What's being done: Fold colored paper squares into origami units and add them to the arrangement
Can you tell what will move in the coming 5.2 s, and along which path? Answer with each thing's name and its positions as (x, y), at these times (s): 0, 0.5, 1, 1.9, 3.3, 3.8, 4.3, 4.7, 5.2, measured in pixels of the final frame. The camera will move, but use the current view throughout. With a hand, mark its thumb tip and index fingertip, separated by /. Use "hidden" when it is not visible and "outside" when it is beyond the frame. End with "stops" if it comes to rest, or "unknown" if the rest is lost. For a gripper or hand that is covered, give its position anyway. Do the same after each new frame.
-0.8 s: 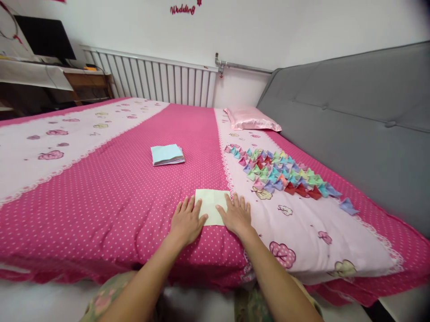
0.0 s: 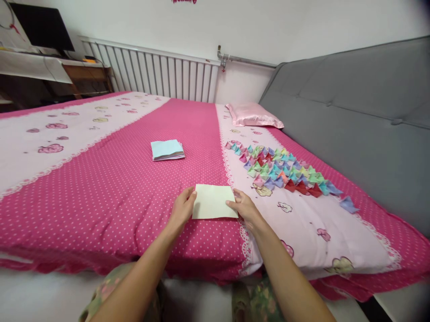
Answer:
pale green paper sheet: (214, 201) (215, 188) (210, 191) (210, 198) (212, 231) (213, 223) (215, 207) (213, 205) (214, 193)
left hand: (196, 192)/(197, 187) (206, 195)/(197, 178) (209, 201)/(202, 181) (208, 196)/(212, 201) (216, 222)/(211, 231) (213, 213)/(211, 224) (202, 194)/(205, 204) (197, 192)/(201, 194) (190, 188)/(184, 181)
right hand: (226, 201)/(232, 188) (232, 189)/(239, 175) (226, 191)/(232, 174) (227, 188)/(224, 179) (218, 212)/(217, 213) (226, 201)/(225, 203) (231, 191)/(228, 192) (231, 190)/(228, 190) (225, 194)/(225, 189)

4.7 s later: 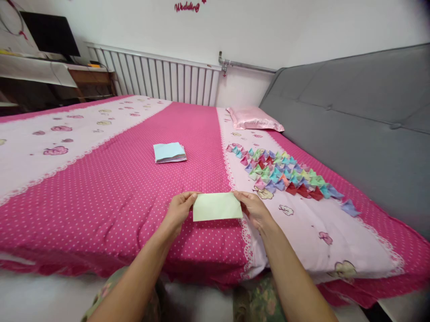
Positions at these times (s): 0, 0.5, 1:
pale green paper sheet: (217, 207) (218, 195) (218, 194)
left hand: (201, 194)/(204, 196) (193, 190)/(187, 183) (215, 201)/(203, 180)
right hand: (234, 192)/(230, 193) (228, 196)/(227, 191) (221, 198)/(219, 192)

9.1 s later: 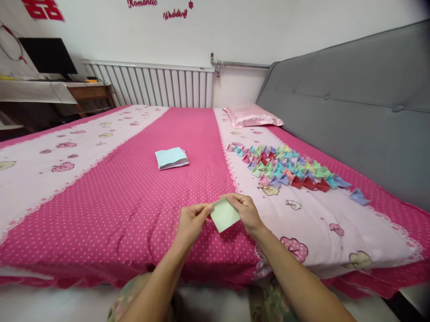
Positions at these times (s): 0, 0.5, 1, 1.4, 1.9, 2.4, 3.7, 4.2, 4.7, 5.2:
pale green paper sheet: (224, 215) (222, 217) (218, 205) (217, 206) (214, 198) (213, 197) (212, 196) (211, 203) (207, 200) (203, 199)
left hand: (214, 205)/(217, 209) (225, 219)/(225, 230) (222, 210)/(225, 207) (228, 217)/(224, 215) (223, 210)/(223, 215) (222, 210)/(222, 213) (215, 205)/(217, 203) (214, 205)/(208, 198) (208, 200)/(212, 202) (206, 202)/(208, 201)
right hand: (227, 195)/(220, 197) (218, 211)/(214, 203) (222, 204)/(221, 201) (224, 200)/(223, 205) (220, 205)/(220, 198) (223, 201)/(225, 195) (227, 196)/(228, 191) (236, 189)/(227, 191) (226, 201)/(227, 192) (218, 233)/(213, 204)

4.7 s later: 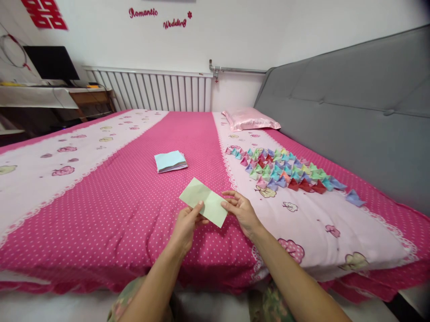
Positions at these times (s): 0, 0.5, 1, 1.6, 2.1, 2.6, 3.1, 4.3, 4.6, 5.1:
pale green paper sheet: (204, 202) (200, 201) (203, 203) (202, 197) (204, 198) (207, 200) (209, 200) (204, 193) (215, 206) (221, 206)
left hand: (206, 203)/(209, 205) (203, 205)/(205, 203) (205, 206)/(208, 204) (204, 212)/(208, 211) (216, 209)/(215, 204) (217, 211)/(217, 205) (220, 213)/(220, 211) (202, 202)/(200, 205) (212, 208)/(208, 213) (209, 209)/(210, 206)
right hand: (223, 203)/(224, 194) (215, 235)/(210, 206) (216, 218)/(210, 211) (220, 205)/(220, 206) (220, 205)/(227, 206) (218, 207)/(218, 203) (222, 202)/(222, 209) (217, 211)/(215, 200) (219, 208)/(217, 196) (220, 207)/(219, 200)

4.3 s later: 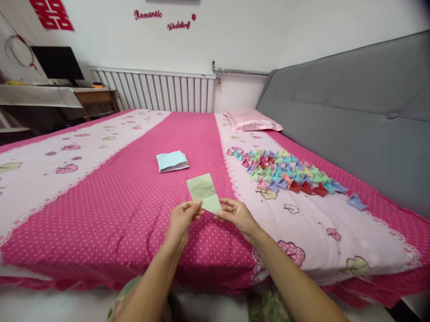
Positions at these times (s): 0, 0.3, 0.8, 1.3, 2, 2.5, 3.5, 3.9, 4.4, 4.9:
pale green paper sheet: (205, 193) (216, 206) (223, 207) (215, 201) (214, 205) (211, 199) (216, 204) (218, 204) (211, 202) (208, 203)
left hand: (203, 202)/(201, 205) (213, 208)/(209, 213) (210, 209)/(211, 206) (205, 203)/(204, 197) (209, 209)/(210, 204) (213, 211)/(212, 204) (218, 213)/(215, 204) (218, 213)/(216, 218) (216, 209)/(217, 209) (217, 211)/(216, 211)
right hand: (218, 212)/(216, 200) (221, 208)/(219, 196) (221, 207)/(220, 201) (224, 209)/(220, 191) (217, 216)/(214, 208) (220, 207)/(215, 207) (222, 206)/(220, 202) (223, 205)/(223, 206) (218, 211)/(218, 203) (218, 207)/(219, 212)

